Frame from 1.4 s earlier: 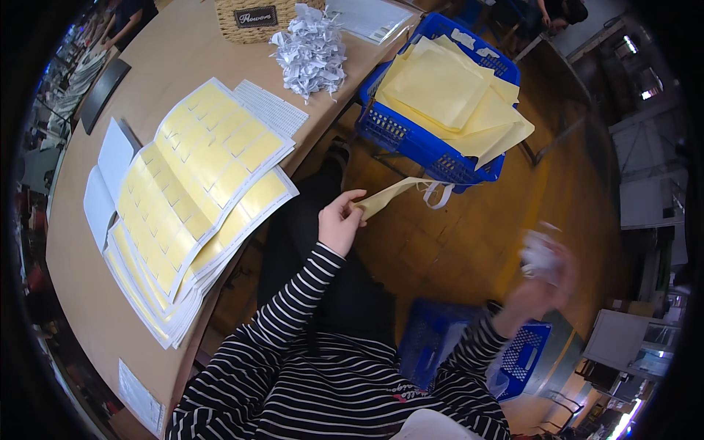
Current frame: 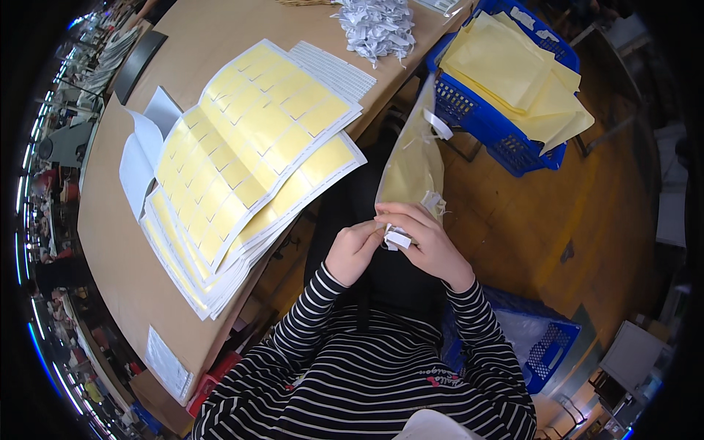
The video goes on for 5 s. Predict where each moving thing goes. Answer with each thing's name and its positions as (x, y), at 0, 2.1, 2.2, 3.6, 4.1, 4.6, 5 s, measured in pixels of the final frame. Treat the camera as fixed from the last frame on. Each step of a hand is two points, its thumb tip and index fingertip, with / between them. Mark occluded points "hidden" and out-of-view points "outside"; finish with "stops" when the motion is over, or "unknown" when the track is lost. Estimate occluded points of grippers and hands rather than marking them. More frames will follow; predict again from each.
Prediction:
yellow label backing sheet: (414, 165) (441, 187) (442, 182) (450, 188) (459, 214) (435, 204) (433, 251)
bunch of white paper strips: (398, 236) (513, 186) (508, 197) (637, 177) (493, 205) (606, 210) (453, 219)
left hand: (380, 236)/(385, 235) (340, 267)/(332, 235) (350, 255)/(341, 218) (389, 199)/(392, 194) (429, 225)/(436, 202) (373, 200)/(380, 185) (411, 239)/(415, 218)
right hand: (396, 237)/(382, 216) (553, 152)/(544, 142) (542, 163)/(531, 155) unknown

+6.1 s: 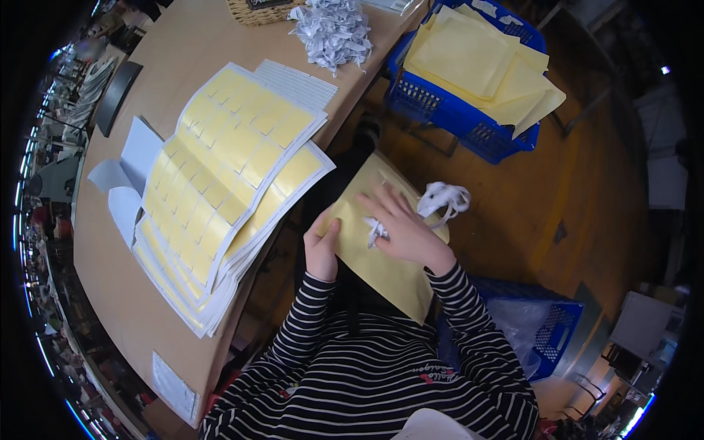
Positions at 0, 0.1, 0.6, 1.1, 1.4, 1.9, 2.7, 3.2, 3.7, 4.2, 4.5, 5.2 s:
yellow label backing sheet: (385, 251) (378, 247) (366, 238) (360, 239) (364, 245) (364, 239) (486, 135) (493, 37) (468, 55) stops
bunch of white paper strips: (438, 202) (416, 207) (470, 200) (418, 211) (420, 202) (425, 196) (488, 241) (455, 251) (463, 222) (425, 194) (354, 163) (307, 204)
left hand: (335, 220)/(337, 207) (328, 226)/(329, 213) (315, 231)/(315, 218) (316, 232)/(316, 218) (319, 232)/(318, 219) (313, 234)/(313, 222) (420, 49)/(433, 13) outside (464, 141)/(464, 132) (419, 168)/(425, 162) (302, 138)/(315, 126) (322, 203)/(314, 179)
right hand: (382, 231)/(370, 201) (376, 234)/(364, 214) (468, 198)/(468, 173) (384, 241)/(366, 228) (379, 229)/(357, 216) (429, 192)/(423, 173) (513, 237)/(514, 229) (474, 244)/(475, 239) (494, 222)/(506, 203) (426, 195)/(457, 170) (390, 224)/(405, 188) (319, 203)/(312, 179)

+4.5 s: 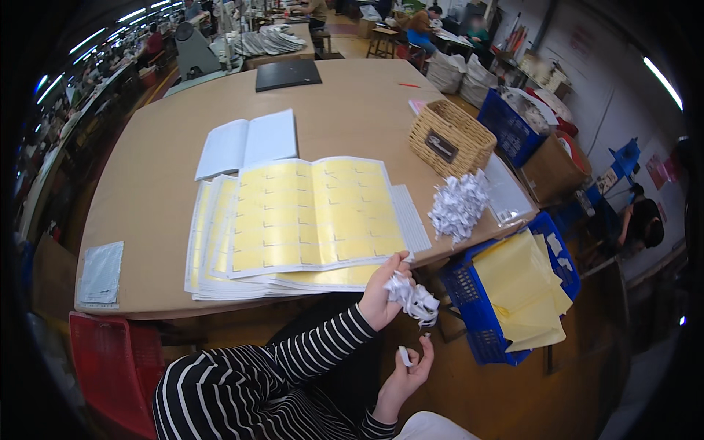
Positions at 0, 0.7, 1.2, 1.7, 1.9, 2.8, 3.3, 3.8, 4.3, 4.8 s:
bunch of white paper strips: (412, 298) (369, 298) (344, 280) (399, 336) (389, 351) (371, 291) (481, 245) (477, 188) (469, 188) hidden
left hand: (398, 259)/(410, 259) (382, 305)/(389, 288) (339, 260)/(349, 255) (397, 341)/(415, 322) (389, 364)/(404, 357) (335, 288)/(369, 260) (316, 308)/(334, 287) (254, 265)/(262, 260) (241, 261)/(228, 244) (240, 272)/(228, 265)
right hand: (398, 349)/(423, 335) (375, 303)/(384, 287) (353, 349)/(361, 313) (398, 327)/(437, 304) (432, 326)/(437, 307) (374, 314)/(383, 298) (476, 260)/(494, 252) (470, 196)/(471, 195) (465, 198)/(467, 194) (436, 229)/(433, 225)

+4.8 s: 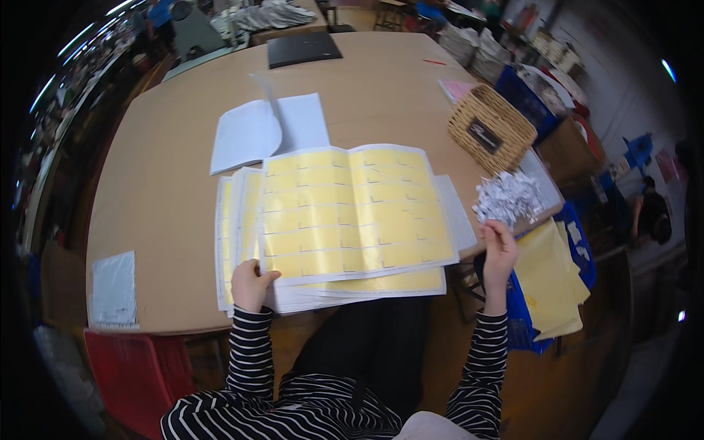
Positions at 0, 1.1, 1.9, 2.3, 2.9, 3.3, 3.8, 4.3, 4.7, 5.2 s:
yellow label backing sheet: (355, 214) (452, 316) (422, 329) (414, 317) (416, 316) (416, 317) (416, 311) stops
left hand: (272, 276)/(258, 269) (373, 340)/(381, 337) (391, 328)/(392, 331) (388, 332)/(392, 332) (388, 333)/(392, 333) (388, 337)/(391, 333) (387, 344)/(388, 332) (389, 337)/(386, 336) (383, 332)/(386, 333) (379, 335)/(385, 332)
right hand: (487, 229)/(484, 224) (476, 386)/(476, 384) (400, 340)/(403, 334) (398, 339)/(402, 335) (397, 339)/(404, 334) (398, 340)/(401, 340) (401, 341)/(399, 339) (393, 342)/(393, 339) stops

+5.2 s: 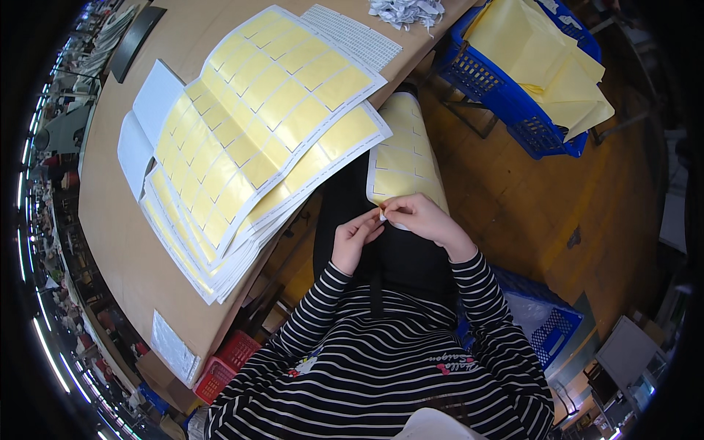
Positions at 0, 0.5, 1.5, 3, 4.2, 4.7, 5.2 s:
yellow label backing sheet: (404, 157) (402, 169) (438, 171) (429, 203) (409, 181) (406, 177) (401, 179)
bunch of white paper strips: hidden (389, 207) hidden (497, 171) hidden (396, 209) (529, 195)
left hand: (369, 219)/(377, 209) (370, 215)/(373, 208) (392, 215)/(394, 201) (376, 238)/(378, 240) (380, 223)/(382, 222) (380, 224)/(379, 230) (366, 231)/(361, 236)
right hand: (387, 216)/(385, 219) (395, 208)/(392, 204) (492, 207)/(496, 192) (501, 165)/(501, 160) (399, 222)/(391, 206) (402, 224)/(401, 214) (532, 190)/(543, 180)

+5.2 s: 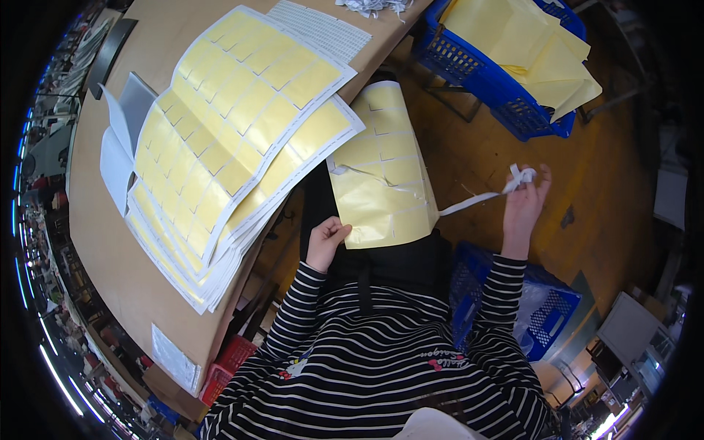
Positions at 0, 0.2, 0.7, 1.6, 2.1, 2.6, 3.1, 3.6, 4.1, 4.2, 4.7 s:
yellow label backing sheet: (383, 170) (387, 177) (388, 180) (426, 225) (392, 213) (398, 215) (380, 219) (430, 230) (491, 194) (517, 167) (534, 146)
bunch of white paper strips: (517, 179) (457, 197) (433, 197) (388, 196) (537, 169) (586, 194) (454, 151) (479, 193) (631, 241) (640, 269) (591, 220)
left hand: (350, 227)/(346, 232) (351, 224)/(351, 223) (369, 209)/(366, 198) (388, 247)/(386, 218) (366, 262)/(372, 247) (308, 259)/(315, 248) (297, 262)/(293, 252) (407, 212)/(412, 140) (471, 128)/(470, 125) (475, 82)/(479, 83) (480, 214)/(477, 192)
right hand: (520, 175)/(531, 163) (455, 210)/(464, 178) (413, 224)/(419, 219) (401, 197)/(395, 185) (565, 167)/(562, 159) (612, 200)/(615, 193) (456, 159)/(467, 120) (479, 190)/(474, 171) (646, 259)/(651, 251) (651, 293)/(657, 285) (594, 248)/(622, 209)

